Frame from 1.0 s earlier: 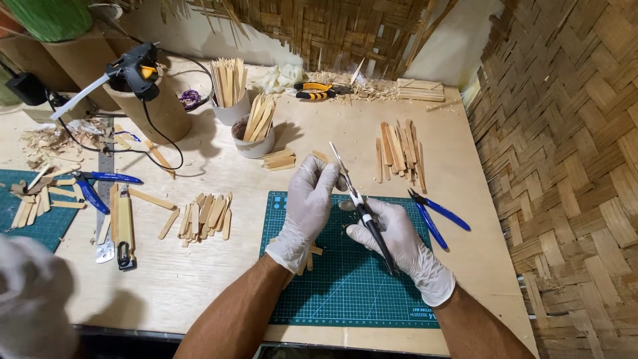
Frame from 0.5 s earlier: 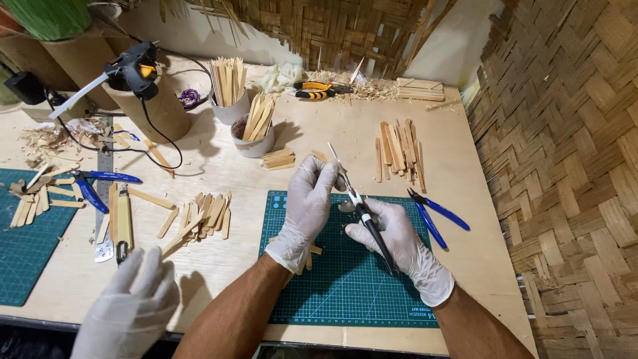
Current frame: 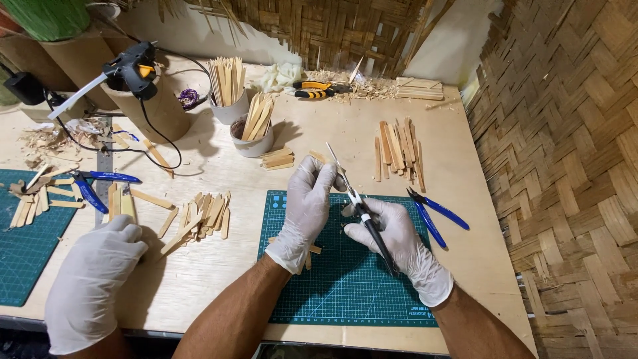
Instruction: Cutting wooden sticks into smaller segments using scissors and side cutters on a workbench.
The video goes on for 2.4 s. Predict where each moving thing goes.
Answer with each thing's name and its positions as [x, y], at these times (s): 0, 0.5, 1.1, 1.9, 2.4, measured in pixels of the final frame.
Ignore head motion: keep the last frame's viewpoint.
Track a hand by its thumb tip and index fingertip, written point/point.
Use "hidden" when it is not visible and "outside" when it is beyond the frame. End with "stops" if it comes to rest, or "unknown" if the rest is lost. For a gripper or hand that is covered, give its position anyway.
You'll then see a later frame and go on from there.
right hand: [345, 228]/[345, 215] [344, 228]/[347, 216] [342, 228]/[345, 216] [349, 224]/[349, 197] [345, 229]/[354, 198]

